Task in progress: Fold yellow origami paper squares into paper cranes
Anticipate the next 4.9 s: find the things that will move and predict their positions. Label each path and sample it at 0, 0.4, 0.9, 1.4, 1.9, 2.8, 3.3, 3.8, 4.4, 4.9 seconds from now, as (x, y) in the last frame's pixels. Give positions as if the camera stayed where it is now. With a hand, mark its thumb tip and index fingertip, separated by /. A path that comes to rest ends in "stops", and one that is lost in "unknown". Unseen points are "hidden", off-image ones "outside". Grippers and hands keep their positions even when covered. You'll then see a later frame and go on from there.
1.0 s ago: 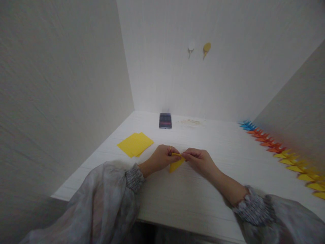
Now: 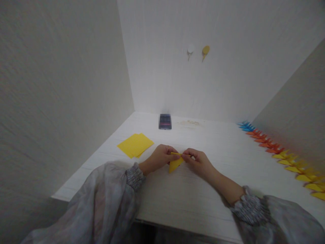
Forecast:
folded yellow origami paper: (176, 161) (177, 164) (177, 163) (179, 162) (180, 161) (182, 156) (180, 155) (179, 153) (178, 151) (181, 156)
left hand: (181, 156)/(180, 157) (180, 155)/(180, 158) (176, 159)/(177, 156) (178, 166)/(180, 158) (178, 169)/(182, 159) (181, 159)/(184, 161) (181, 154)/(180, 151) (184, 156)/(181, 144) (182, 154)/(180, 146) (181, 152)/(181, 146)
right hand: (183, 155)/(182, 159) (184, 155)/(185, 160) (186, 158)/(185, 162) (185, 164)/(175, 155) (198, 166)/(187, 159) (187, 161)/(182, 161) (183, 162)/(180, 159) (181, 159)/(179, 159) (182, 157)/(179, 159) (183, 156)/(180, 158)

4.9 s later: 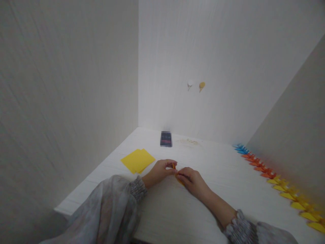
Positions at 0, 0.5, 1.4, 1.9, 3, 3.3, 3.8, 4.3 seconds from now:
folded yellow origami paper: (177, 175) (179, 174) (178, 166) (181, 171) (182, 171) (182, 173) (179, 170) (181, 167)
left hand: (177, 171)/(177, 165) (179, 172)/(180, 165) (177, 160)/(178, 162) (179, 163)/(181, 164) (178, 162)/(177, 161) (178, 165)/(175, 161) (177, 163)/(174, 160) (178, 165)/(174, 157)
right hand: (179, 176)/(176, 177) (182, 174)/(176, 171) (182, 168)/(177, 166) (184, 170)/(178, 164) (185, 171)/(178, 165) (183, 172)/(182, 162) (179, 166)/(180, 163) (180, 167)/(183, 162)

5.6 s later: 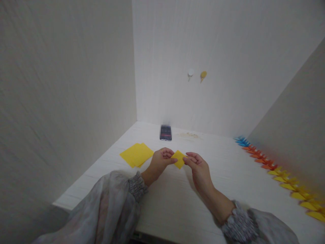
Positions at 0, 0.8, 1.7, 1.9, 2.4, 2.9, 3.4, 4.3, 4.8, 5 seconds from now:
folded yellow origami paper: (179, 159) (181, 172) (180, 159) (180, 158) (170, 152) (177, 160) (178, 166) (178, 162) (179, 163) (181, 162)
left hand: (178, 160)/(174, 154) (182, 170)/(175, 162) (179, 161)/(172, 156) (179, 160)/(172, 155) (172, 153)/(163, 151) (179, 159)/(176, 157) (180, 165)/(176, 160) (178, 159)/(177, 158) (179, 158)/(180, 158) (178, 157)/(181, 157)
right hand: (185, 157)/(187, 154) (178, 164)/(177, 165) (176, 165)/(176, 169) (177, 164)/(177, 171) (182, 161)/(184, 169) (176, 166)/(177, 170) (181, 160)/(181, 161) (182, 162)/(183, 157) (183, 161)/(179, 158) (184, 160)/(182, 156)

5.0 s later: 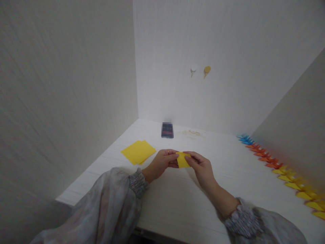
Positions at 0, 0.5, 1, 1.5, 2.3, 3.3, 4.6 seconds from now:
right hand: (186, 157)/(184, 154) (187, 158)/(184, 156) (188, 161)/(183, 159) (187, 162)/(181, 160) (183, 161)/(181, 159) (187, 159)/(185, 154) (185, 157)/(183, 162)

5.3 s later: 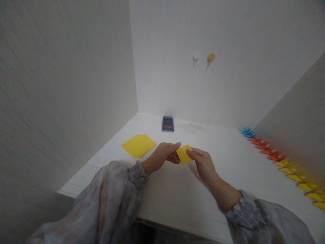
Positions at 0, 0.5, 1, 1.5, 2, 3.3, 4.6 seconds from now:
folded yellow origami paper: (184, 155) (186, 156) (183, 163) (187, 162) (187, 165) (181, 154) (185, 154)
left hand: (181, 144)/(183, 154) (183, 148)/(183, 157) (186, 159)/(184, 162) (185, 164)/(189, 162) (183, 159)/(184, 159) (181, 155)/(178, 148) (183, 160)/(181, 151)
right hand: (188, 150)/(184, 152) (189, 148)/(185, 158) (182, 154)/(184, 163) (186, 152)/(186, 161) (183, 155)/(186, 163) (186, 165)/(184, 155) (188, 151)/(188, 155)

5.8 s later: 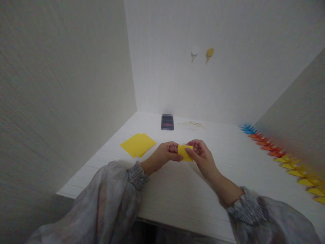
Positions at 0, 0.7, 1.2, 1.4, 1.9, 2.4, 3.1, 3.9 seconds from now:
left hand: (184, 159)/(181, 150) (182, 155)/(177, 147) (181, 158)/(178, 149) (182, 158)/(178, 148) (184, 153)/(178, 148) (182, 153)/(178, 148) (185, 159)/(181, 150) (185, 162)/(184, 148)
right hand: (188, 149)/(190, 145) (191, 146)/(191, 148) (184, 151)/(190, 153) (186, 150)/(191, 151) (187, 153)/(188, 150) (184, 153)/(188, 149) (184, 150)/(187, 154) (187, 151)/(190, 154)

